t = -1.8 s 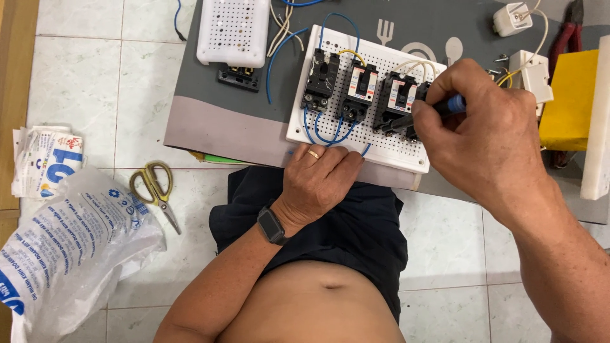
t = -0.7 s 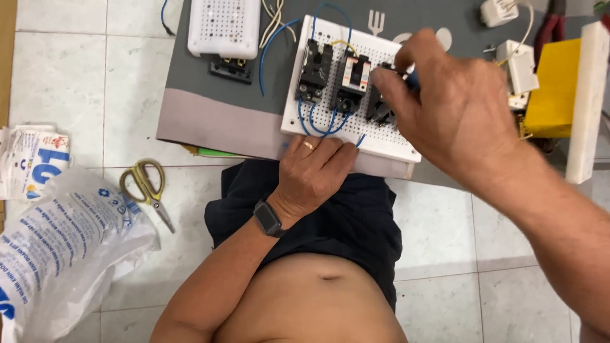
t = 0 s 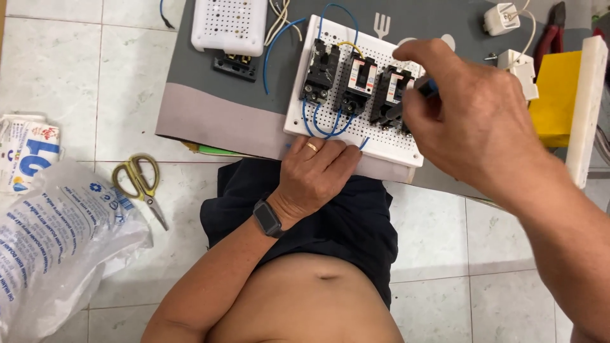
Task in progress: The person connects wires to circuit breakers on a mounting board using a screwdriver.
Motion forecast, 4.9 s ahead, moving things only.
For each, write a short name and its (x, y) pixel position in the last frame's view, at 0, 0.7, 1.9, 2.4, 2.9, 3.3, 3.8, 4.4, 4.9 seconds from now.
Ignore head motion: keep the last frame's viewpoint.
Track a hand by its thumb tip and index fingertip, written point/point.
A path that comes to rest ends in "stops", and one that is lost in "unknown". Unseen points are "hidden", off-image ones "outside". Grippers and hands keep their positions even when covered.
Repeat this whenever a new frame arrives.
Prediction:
black screwdriver with blue cap: (419, 92) (437, 104) (444, 112) (440, 111) (453, 118) (477, 106) (491, 102) stops
short blue wire: (363, 144) (358, 144) (357, 141) (358, 141) (357, 140) (368, 135) (375, 129) (377, 128) (377, 123)
left hand: (351, 145)/(352, 147) (345, 153)/(353, 146) (345, 147)/(348, 140) (346, 147)/(349, 141) (347, 147)/(351, 139) (359, 142)/(356, 148) (362, 136)/(364, 146) (363, 139)/(361, 151) (366, 132)/(364, 145)
right hand: (419, 89)/(404, 51) (422, 111)/(428, 64) (438, 108)/(438, 72) (421, 113)/(419, 85) (440, 114)/(440, 87) (470, 101)/(474, 76) (480, 95)/(496, 63) (484, 98)/(494, 65) (486, 93)/(494, 67)

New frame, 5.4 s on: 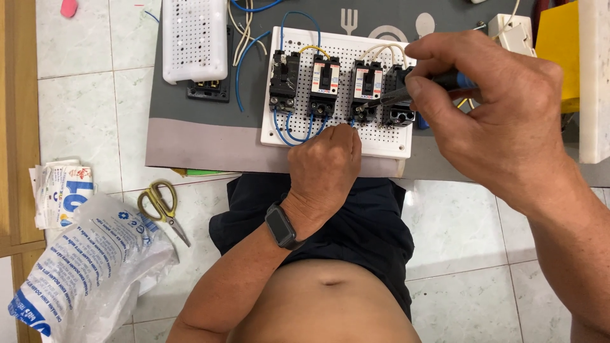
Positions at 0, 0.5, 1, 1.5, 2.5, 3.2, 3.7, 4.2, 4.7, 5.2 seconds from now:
black screwdriver with blue cap: (429, 85) (409, 96) (409, 91) (381, 77) (373, 80) (369, 85) (372, 71) (377, 78) (373, 80) (367, 78)
right hand: (418, 78)/(413, 52) (408, 106)/(392, 62) (406, 94)/(392, 52) (382, 78)/(350, 36) (371, 74)/(342, 32) (377, 83)/(331, 62) (365, 64)/(345, 36) (361, 69)/(356, 56) (362, 75)/(341, 48) (374, 86)/(332, 56)

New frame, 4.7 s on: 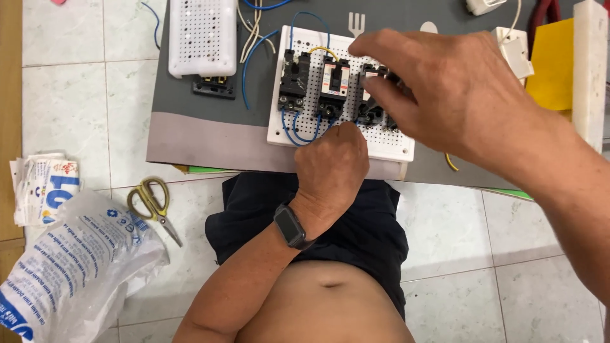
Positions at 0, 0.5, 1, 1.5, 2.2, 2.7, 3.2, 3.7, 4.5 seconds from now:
black screwdriver with blue cap: (392, 82) (386, 79) (391, 76) (381, 84) (393, 86) (384, 90) (382, 87) (385, 87) (374, 83)
right hand: (380, 77)/(362, 49) (392, 87)/(352, 56) (370, 74)/(367, 43) (389, 79)/(356, 40) (420, 85)/(414, 67) (403, 79)/(420, 71) (394, 76)/(416, 63) (395, 66)/(423, 58) (377, 61)/(393, 53)

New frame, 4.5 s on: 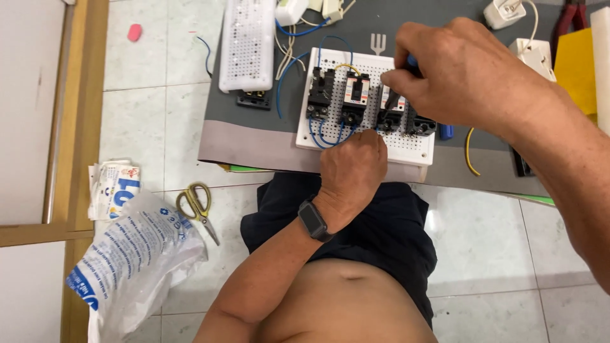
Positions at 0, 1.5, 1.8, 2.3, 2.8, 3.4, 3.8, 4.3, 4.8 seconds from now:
black screwdriver with blue cap: (396, 92) (559, 157) (517, 123) (501, 116) (473, 120) (467, 108) (452, 104) (438, 116) (432, 117)
short blue wire: (280, 80) (311, 101) (302, 101) (282, 92) (281, 96) (283, 97) (284, 97) (279, 100) (279, 100)
left hand: (374, 139)/(369, 150) (290, 118)/(297, 94) (284, 112)/(291, 92) (276, 105)/(280, 94) (276, 104)/(280, 100) (279, 105)/(282, 102) (281, 106)/(282, 102) (277, 108)/(278, 104) (275, 108)/(279, 104)
right hand: (398, 73)/(412, 65) (590, 149)/outside (532, 100)/(557, 76) (523, 92)/(536, 71) (484, 98)/(497, 80) (444, 98)/(476, 94) (453, 100)/(444, 80) (448, 99)/(444, 84) (444, 99)/(441, 87)

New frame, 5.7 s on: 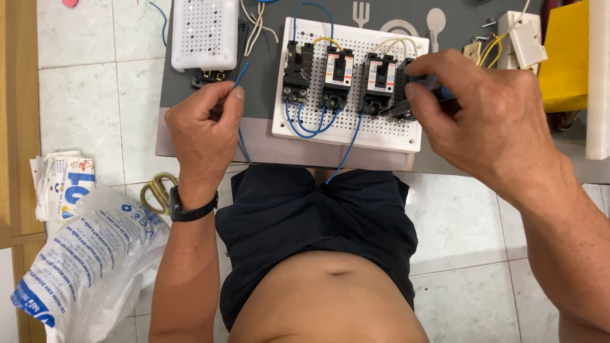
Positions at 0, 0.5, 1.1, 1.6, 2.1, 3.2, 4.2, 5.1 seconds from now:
black screwdriver with blue cap: (408, 103) (402, 98) (390, 98) (391, 97) (402, 94) (396, 91) (401, 95) (409, 101)
short blue wire: (236, 84) (233, 80) (234, 128) (229, 131) (229, 132) (366, 148) (357, 143) (359, 144)
left hand: (237, 92)/(240, 88) (234, 89)/(236, 82) (231, 94)/(235, 89) (227, 94)/(231, 91) (225, 93)/(228, 89) (355, 163)/(352, 157) (348, 160)/(346, 155) (349, 160)/(348, 156)
right hand: (421, 83)/(419, 70) (411, 91)/(381, 65) (408, 94)/(377, 61) (397, 58)/(390, 54) (422, 88)/(398, 50) (407, 89)/(366, 62) (394, 104)/(374, 60) (418, 100)/(397, 64)

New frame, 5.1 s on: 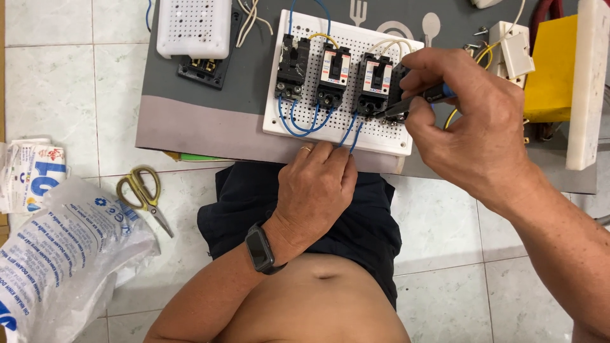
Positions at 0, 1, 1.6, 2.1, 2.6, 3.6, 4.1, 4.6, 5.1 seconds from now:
black screwdriver with blue cap: (415, 101) (442, 110) (431, 144) (422, 141) (431, 148) (435, 151) (444, 147) (438, 133) (446, 145)
short blue wire: (356, 141) (357, 141) (356, 140) (357, 138) (359, 139) (368, 129) stops
small metal terminal screw: (370, 114) hidden (380, 119) (380, 119) (380, 119) (386, 121) (393, 116) (385, 105) (407, 113)
left hand: (344, 157)/(344, 153) (343, 157)/(343, 153) (344, 156)/(344, 150) (347, 150)/(345, 155) (346, 154)/(347, 148) (355, 140)/(353, 149) (358, 136)/(353, 144) (360, 136)/(354, 146) (359, 137)/(354, 150)
right hand: (422, 101)/(406, 62) (461, 113)/(465, 69) (452, 150)/(456, 145) (446, 147)/(443, 140) (455, 158)/(460, 152) (450, 160)/(459, 154) (466, 157)/(477, 150) (463, 141)/(471, 133) (463, 152)/(470, 154)

